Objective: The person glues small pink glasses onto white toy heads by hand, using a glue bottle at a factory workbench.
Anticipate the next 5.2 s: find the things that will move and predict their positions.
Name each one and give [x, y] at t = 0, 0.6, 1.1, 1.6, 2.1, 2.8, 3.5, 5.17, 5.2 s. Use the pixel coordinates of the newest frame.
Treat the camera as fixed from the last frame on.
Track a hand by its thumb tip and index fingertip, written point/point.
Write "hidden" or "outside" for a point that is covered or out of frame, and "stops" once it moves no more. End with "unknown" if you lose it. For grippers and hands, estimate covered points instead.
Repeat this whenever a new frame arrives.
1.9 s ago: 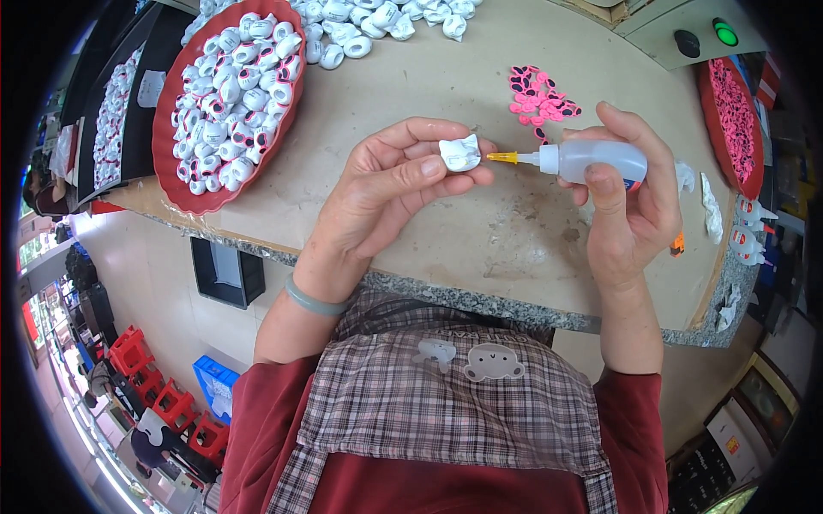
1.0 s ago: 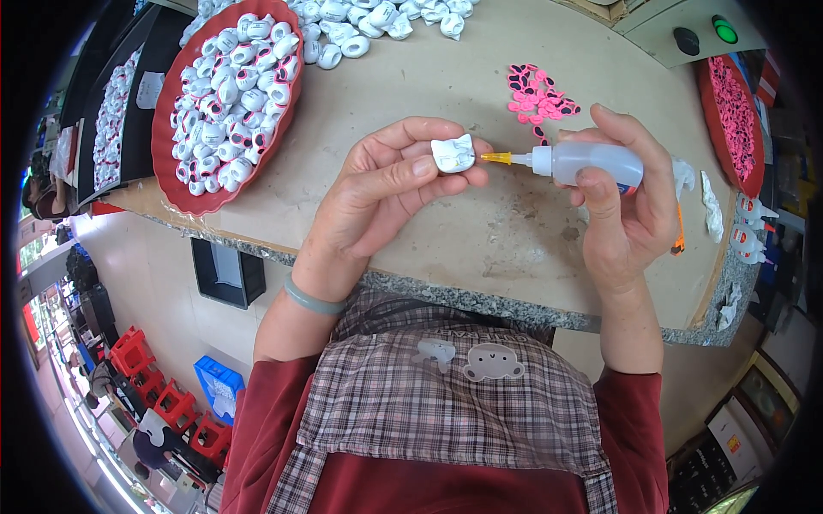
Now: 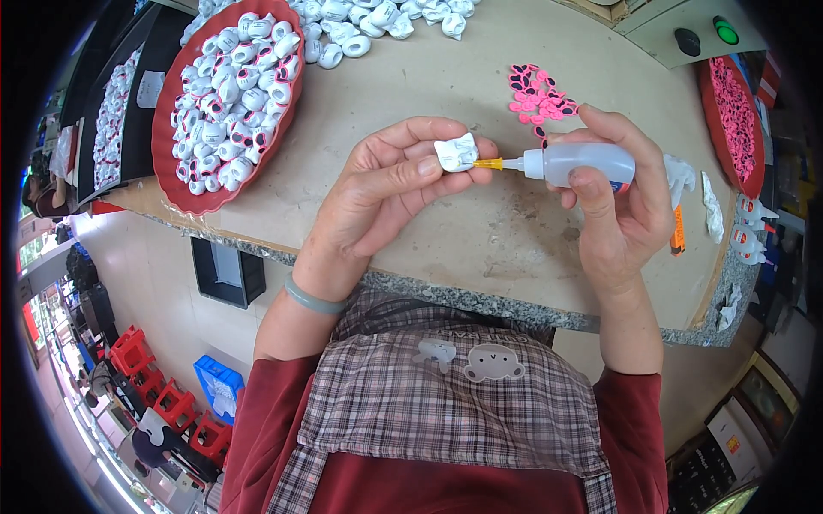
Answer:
glue bottle with yellow nozzle: [577, 164] [580, 167] [587, 163] [621, 124] [561, 151] [584, 187] [565, 193] [536, 185] [536, 185]
white toy head: [457, 153] [457, 154] [456, 153] [451, 150] [451, 149] [483, 168] [491, 181] stops
small pink toy glasses: [541, 134] [541, 134] [541, 134] [541, 134] [533, 141] [513, 188] [499, 196] stops
left hand: [437, 158]/[463, 129] [435, 156]/[464, 128] [434, 154]/[463, 127] [424, 155]/[457, 119] [425, 155]/[456, 116] [461, 166]/[486, 146] [480, 183]/[498, 165] [490, 192]/[492, 168] [489, 193]/[491, 169]
right hand: [570, 170]/[589, 110] [572, 174]/[592, 116] [569, 171]/[593, 118] [589, 118]/[599, 103] [543, 150]/[555, 139] [522, 198]/[529, 186] [513, 201]/[521, 184] [515, 189]/[531, 182] [515, 188]/[530, 180]

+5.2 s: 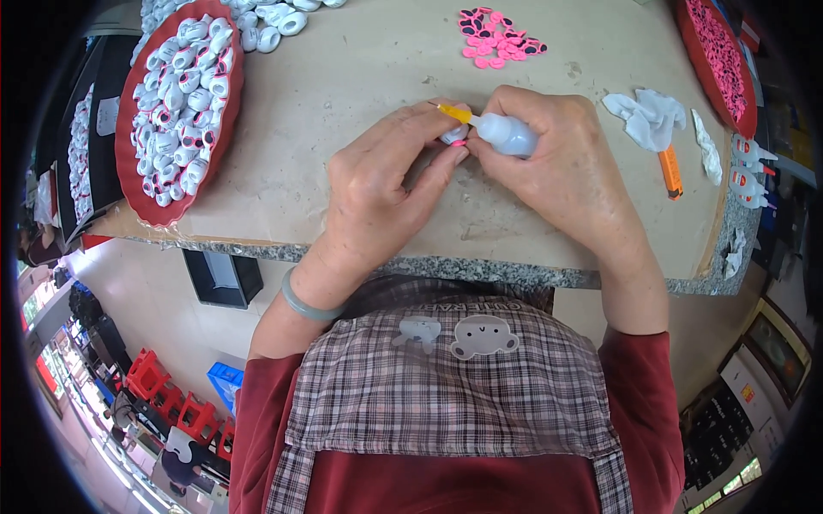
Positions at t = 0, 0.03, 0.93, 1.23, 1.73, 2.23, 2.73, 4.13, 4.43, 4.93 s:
glue bottle with yellow nozzle: [505, 134] [505, 133] [566, 98] [554, 103] [507, 135] [503, 120] [501, 116] [535, 91] [532, 87] [545, 93]
white toy head: [454, 132] [453, 132] [428, 112] [419, 105] [432, 116] [433, 123] [430, 119] [397, 107] [392, 114] [292, 116]
small pink toy glasses: [459, 144] [458, 142] [438, 121] [430, 114] [444, 124] [439, 131] [434, 129] [394, 116] hidden hidden
right hand: [482, 141]/[500, 130] [482, 140]/[499, 129] [499, 107]/[494, 74] [487, 132]/[486, 62] [456, 128]/[470, 88] [454, 132]/[469, 82] [453, 128]/[462, 83] [488, 100]/[481, 50] [492, 86]/[479, 60] [516, 87]/[491, 57]

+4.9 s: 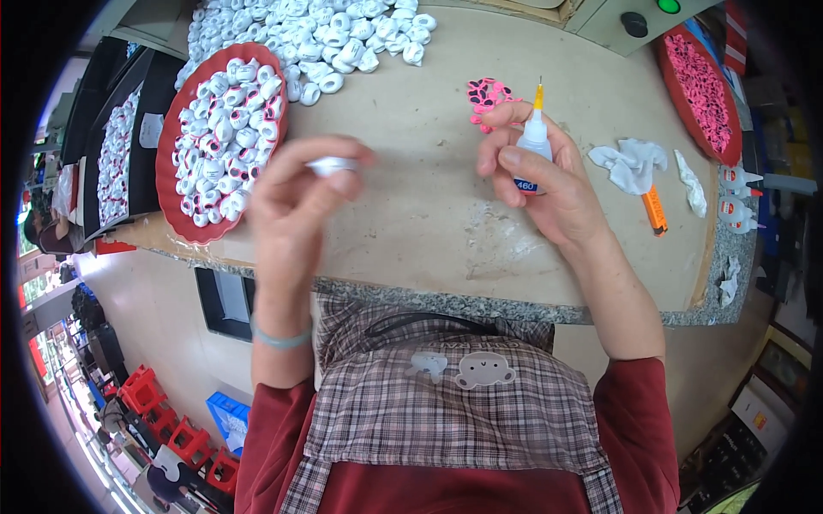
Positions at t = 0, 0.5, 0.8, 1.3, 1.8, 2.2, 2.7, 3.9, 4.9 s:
glue bottle with yellow nozzle: [532, 152] [570, 154] [642, 166] [551, 204] [549, 233] [526, 225] [538, 199] [611, 294] [585, 162]
crumpled white tissue: [629, 164] [629, 164] [616, 163] [487, 165] [385, 143] [444, 183] [492, 201] [516, 241] [519, 155]
left hand: [346, 175]/[353, 150] [306, 162]/[327, 120] [396, 188]/[424, 160] [506, 185]/[528, 158] [390, 136]/[406, 124] [438, 184]/[464, 147] [477, 272]/[507, 157] [339, 308]/[499, 200] [441, 223]/[456, 163]
right hand: [508, 148]/[490, 122] [523, 166]/[519, 148] [642, 168]/[645, 155] [514, 196]/[511, 178] [500, 228]/[484, 187] [476, 223]/[470, 185] [503, 176]/[509, 159] [529, 244]/[549, 223] [533, 143]/[533, 135]

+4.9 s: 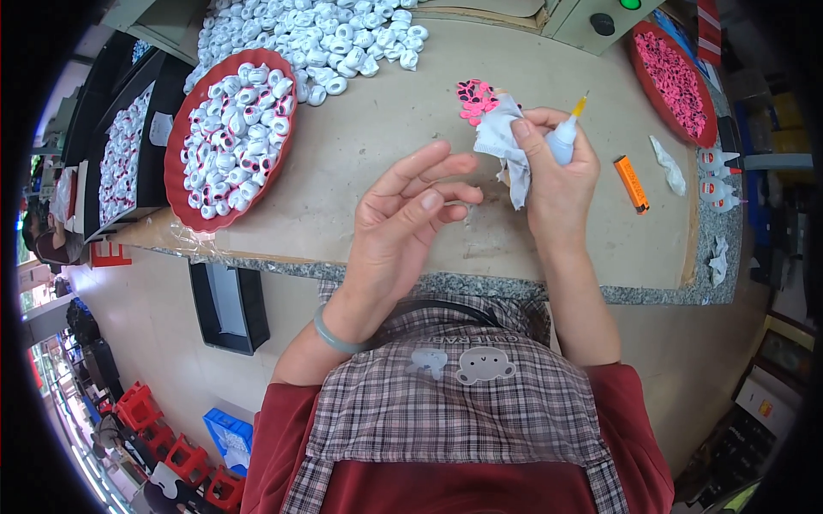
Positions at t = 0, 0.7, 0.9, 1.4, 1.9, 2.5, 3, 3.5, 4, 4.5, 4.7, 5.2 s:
glue bottle with yellow nozzle: [561, 141] [501, 206] [535, 203] [626, 172] [667, 133] [609, 154] [561, 166] [542, 157] [539, 172] [535, 173] stops
crumpled white tissue: [504, 144] [449, 195] [446, 189] [558, 155] [622, 129] stops
white toy head: [409, 59] [409, 59] [409, 59] [409, 59] [414, 44] [408, 77] [430, 146] [444, 170] [447, 179] stops
left hand: [440, 196]/[449, 146] [435, 181]/[438, 165] [422, 161]/[424, 147] [438, 126]/[443, 114] [412, 59]/[407, 49] [406, 86]/[410, 71] [434, 153]/[441, 126] [432, 179]/[448, 151] [437, 186]/[450, 159] [437, 188]/[452, 161] unknown
right hand: [514, 129]/[514, 123] [460, 206]/[465, 184] [482, 203]/[491, 175] [587, 150]/[594, 148] [649, 123]/[652, 117] [607, 145]/[602, 126] [562, 162]/[556, 139] [527, 164]/[533, 131] [544, 170]/[548, 131] [538, 171]/[544, 134] [538, 171]/[542, 134] [534, 169]/[538, 137]

